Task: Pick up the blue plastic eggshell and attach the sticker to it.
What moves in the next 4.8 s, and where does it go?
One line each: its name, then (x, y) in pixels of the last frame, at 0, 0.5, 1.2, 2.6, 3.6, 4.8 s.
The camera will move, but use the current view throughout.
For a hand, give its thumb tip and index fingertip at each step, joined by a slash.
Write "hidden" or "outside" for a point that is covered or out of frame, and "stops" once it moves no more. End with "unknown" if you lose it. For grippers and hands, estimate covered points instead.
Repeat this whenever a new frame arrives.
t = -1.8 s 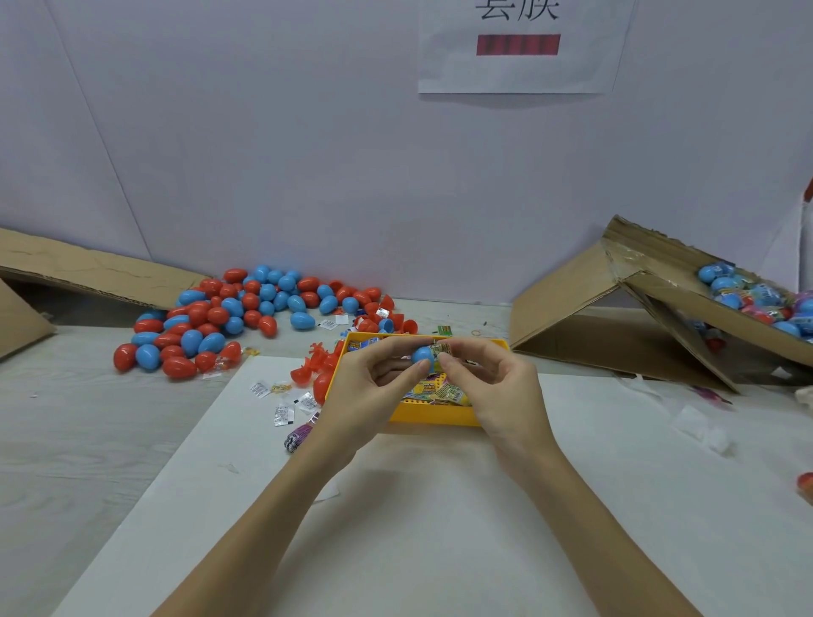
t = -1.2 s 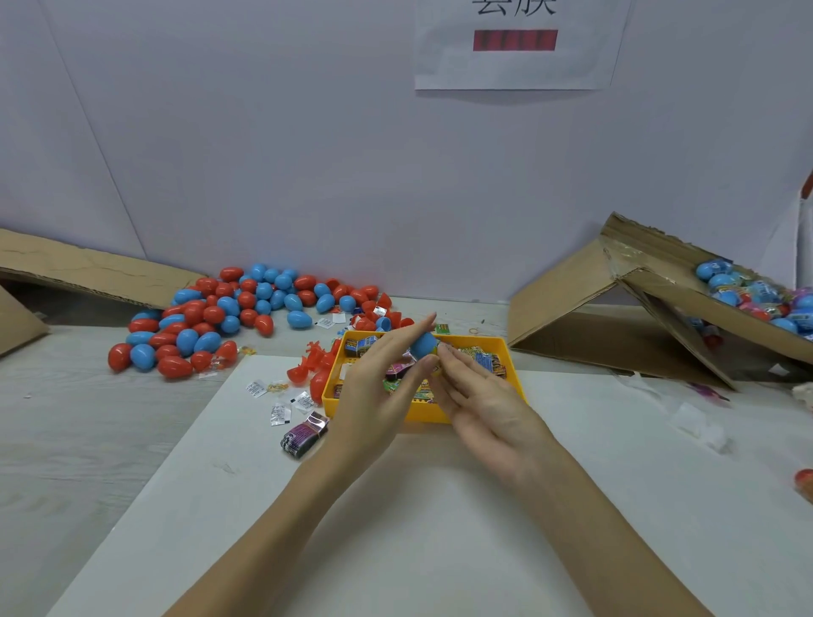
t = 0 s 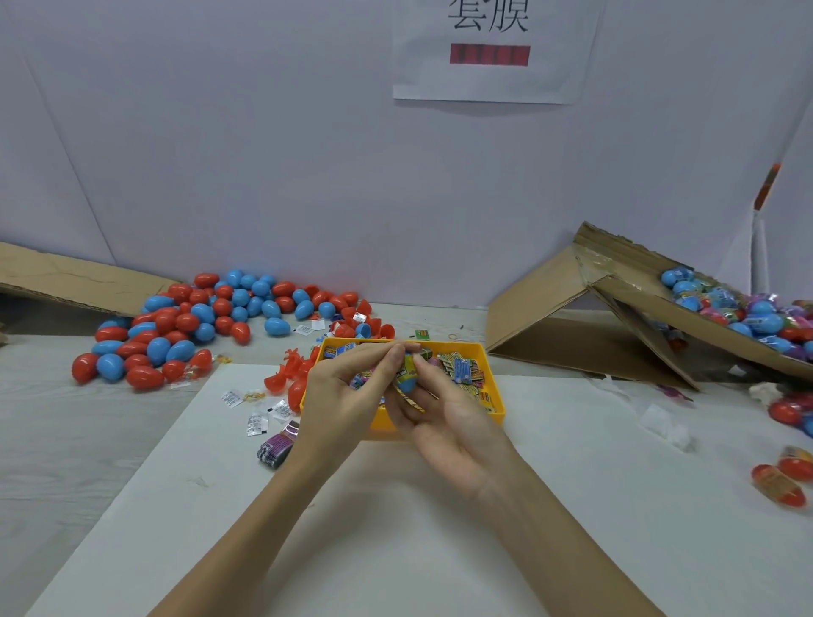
blue plastic egg: (405, 377) (553, 249) hidden hidden hidden hidden
yellow-green printed sticker sleeve: (406, 369) (555, 242) hidden hidden hidden hidden
blue plastic egg: (277, 327) (277, 327) hidden (407, 367) (383, 359) (371, 372)
left hand: (397, 352)/(411, 344) (370, 339)/(384, 336) (285, 328)/(281, 313) (409, 373)/(408, 347) (391, 364)/(385, 340) (378, 373)/(391, 355)
right hand: (408, 357)/(395, 349) (558, 244)/(532, 243) (465, 346)/(447, 337) (426, 359)/(417, 356) (422, 373)/(426, 363) (413, 383)/(407, 385)

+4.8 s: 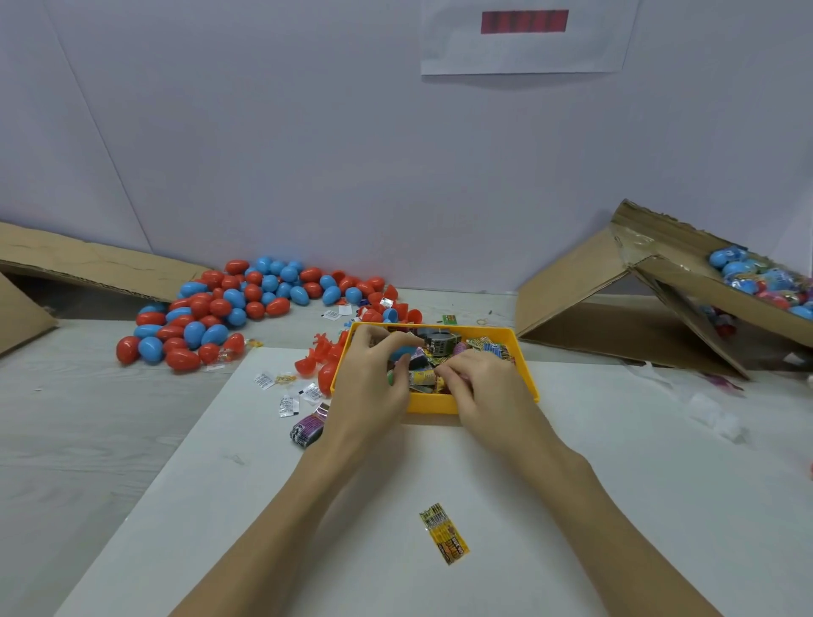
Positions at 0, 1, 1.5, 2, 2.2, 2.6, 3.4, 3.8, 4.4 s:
blue plastic egg: (400, 355) (407, 360) (402, 365) (414, 352) (435, 351) (432, 346) (431, 342) (434, 336) (440, 339)
yellow-green printed sticker sleeve: (427, 378) (436, 361) (441, 372) (445, 354) (463, 345) (448, 345) (444, 341) (441, 348) (442, 352)
left hand: (406, 357)/(420, 339) (430, 367)/(428, 354) (426, 370)/(426, 360) (428, 355)/(435, 336) (442, 352)/(433, 325) (435, 351)/(435, 326) (432, 347)/(427, 323) (437, 352)/(438, 305) (427, 343)/(438, 316)
right hand: (443, 367)/(435, 369) (443, 354)/(440, 332) (485, 373)/(458, 356) (459, 350)/(457, 359) (474, 333)/(467, 344) (453, 352)/(453, 340) (447, 348)/(450, 333) (449, 342)/(431, 339) (440, 336)/(416, 347)

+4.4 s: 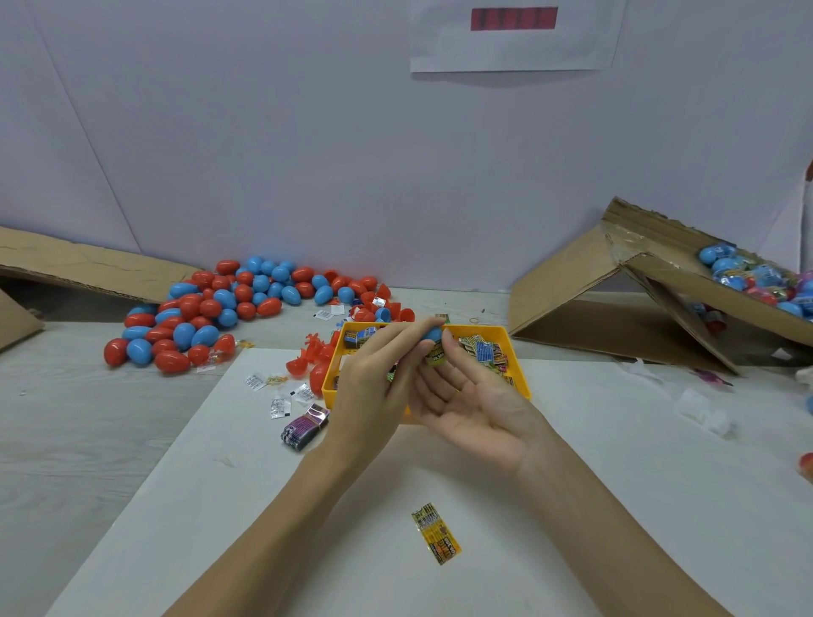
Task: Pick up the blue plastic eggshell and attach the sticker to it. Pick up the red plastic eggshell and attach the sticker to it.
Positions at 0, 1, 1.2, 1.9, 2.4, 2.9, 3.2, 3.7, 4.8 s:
blue plastic egg: (432, 338) (439, 351) (441, 350) (514, 280) hidden hidden hidden hidden hidden
yellow-green printed sticker sleeve: (433, 351) (448, 351) (449, 350) (513, 283) hidden hidden hidden hidden hidden
red plastic egg: (268, 308) (268, 308) (268, 308) (268, 308) (268, 308) (317, 319) (353, 327) (426, 343) (391, 326)
left hand: (418, 342)/(430, 315) (429, 368)/(436, 332) (431, 370)/(436, 332) (446, 357)/(426, 319) (394, 355)/(390, 348) (279, 315)/(279, 297) (277, 313)/(280, 305) (436, 350)/(441, 327) (403, 334)/(388, 305)
right hand: (432, 335)/(407, 347) (423, 351)/(434, 337) (426, 353)/(439, 337) (527, 262)/(506, 279) (478, 324)/(458, 322) (481, 327)/(463, 322) (480, 326)/(461, 323) (461, 333)/(444, 328) (408, 369)/(403, 385)

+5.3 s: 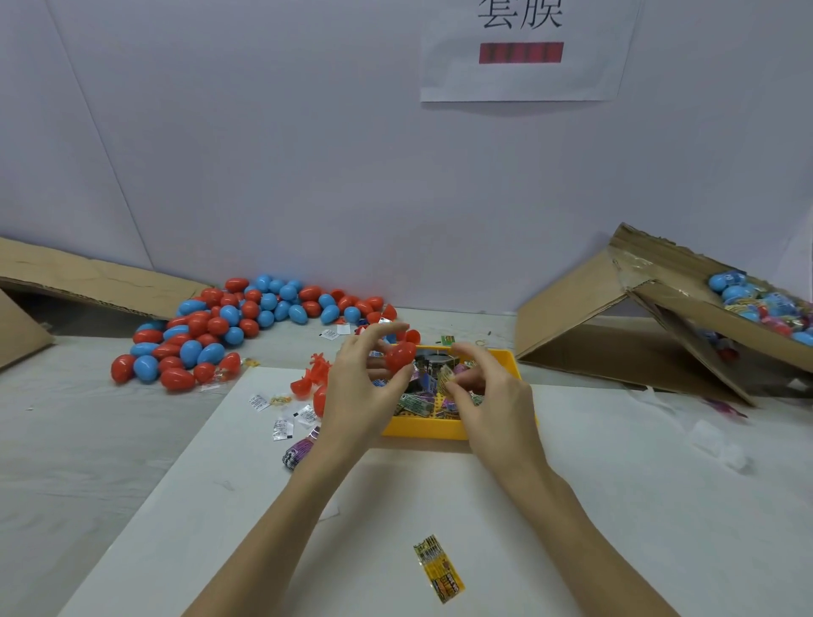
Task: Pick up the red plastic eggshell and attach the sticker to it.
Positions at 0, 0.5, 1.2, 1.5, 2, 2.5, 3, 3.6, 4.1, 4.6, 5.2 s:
red plastic egg: (399, 355) (402, 375) (416, 351) (422, 357) (425, 357) (429, 365) (426, 364) (428, 361) (429, 358) (440, 360) (441, 378)
yellow printed sticker sleeve: (445, 380) (434, 378) (438, 362) (456, 367) (457, 367) (453, 369) (442, 361) (444, 358) (442, 365) (441, 372) (439, 378)
left hand: (415, 362)/(407, 327) (436, 370)/(428, 371) (427, 361)/(431, 352) (427, 367)/(420, 328) (428, 372)/(423, 338) (433, 378)/(432, 346) (431, 369)/(432, 338) (429, 370)/(424, 335) (438, 376)/(435, 331) (430, 365)/(442, 333) (424, 363)/(438, 346)
right hand: (447, 379)/(451, 343) (431, 385)/(433, 337) (436, 369)/(437, 360) (465, 354)/(459, 363) (463, 356)/(462, 373) (463, 354)/(452, 380) (447, 363)/(441, 361) (445, 363)/(449, 353) (450, 356)/(434, 357) (443, 355)/(428, 359) (436, 356)/(411, 366)

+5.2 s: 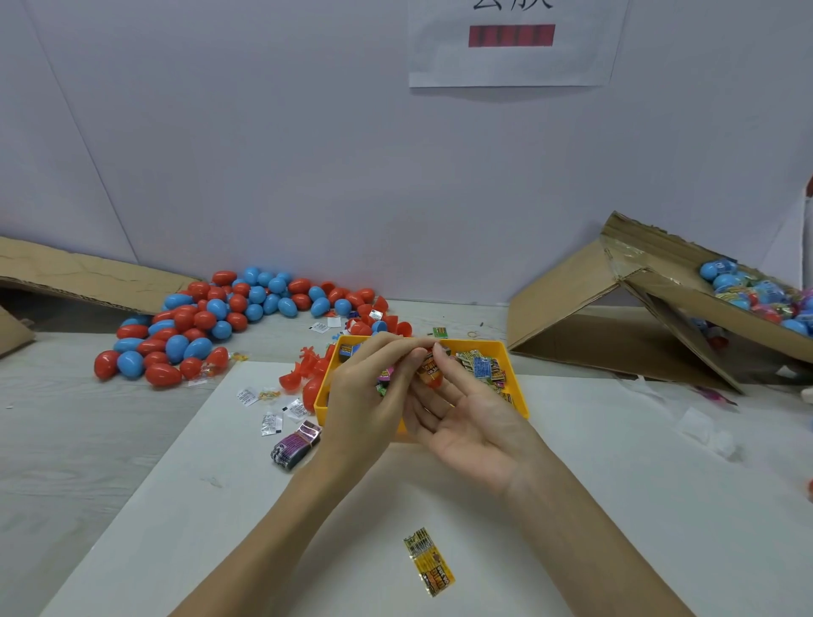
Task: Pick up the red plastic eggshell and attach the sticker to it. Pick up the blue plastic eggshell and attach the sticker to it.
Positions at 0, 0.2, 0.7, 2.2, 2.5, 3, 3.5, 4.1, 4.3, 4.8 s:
blue plastic egg: (319, 307) (319, 307) (319, 307) (319, 307) (340, 318) (382, 341) (433, 368) (443, 358) (444, 359) (433, 366)
left hand: (414, 355)/(428, 338) (432, 364)/(440, 332) (424, 382)/(431, 345) (361, 318)/(353, 321) (335, 301)/(330, 297) (333, 310)/(334, 313) (441, 386)/(430, 357) (442, 376)/(438, 332) (439, 365)/(438, 346) (441, 378)/(433, 347)
right hand: (425, 348)/(401, 358) (433, 340)/(407, 350) (414, 363)/(429, 355) (508, 337)/(484, 335) (507, 338)/(484, 335) (506, 337)/(483, 336) (442, 363)/(435, 354) (450, 351)/(448, 346) (451, 355)/(444, 341) (447, 363)/(441, 348)

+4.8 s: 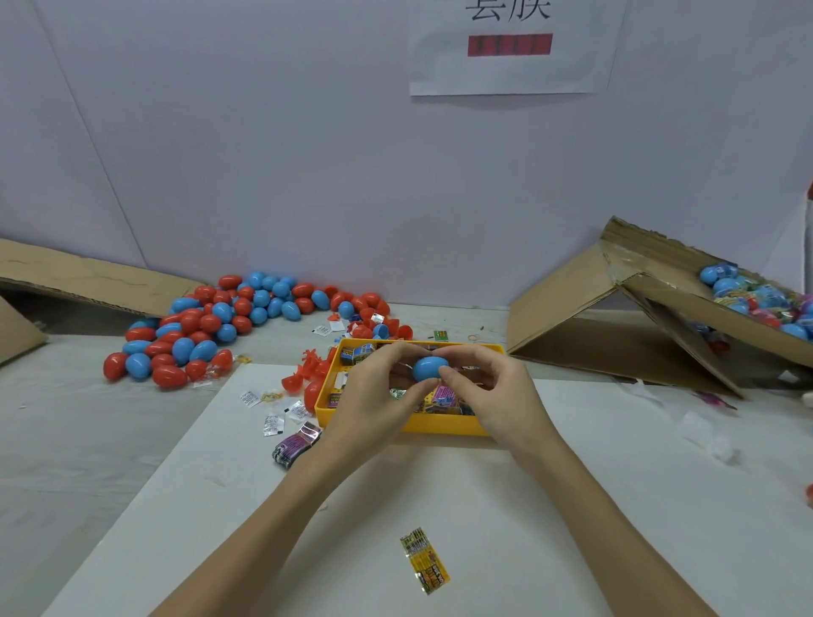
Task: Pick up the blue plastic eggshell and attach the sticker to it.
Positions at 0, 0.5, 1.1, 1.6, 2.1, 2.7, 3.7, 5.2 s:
blue plastic egg: (429, 369) (394, 353) (398, 344) (406, 374) (410, 366) (403, 352) (426, 360) (426, 359)
green printed sticker sleeve: hidden hidden (443, 379) (444, 383) (438, 376) (444, 357) (461, 363) (440, 357)
left hand: (439, 380)/(432, 350) (402, 359)/(390, 336) (403, 351)/(415, 332) (436, 382)/(427, 374) (430, 376)/(432, 366) (421, 350)/(426, 333) (430, 365)/(428, 337) (429, 364)/(427, 339)
right hand: (445, 366)/(439, 351) (428, 377)/(430, 401) (454, 367)/(451, 354) (457, 365)/(446, 350) (445, 358)/(440, 335) (452, 362)/(443, 362) (467, 354)/(469, 346) (441, 361)/(446, 346)

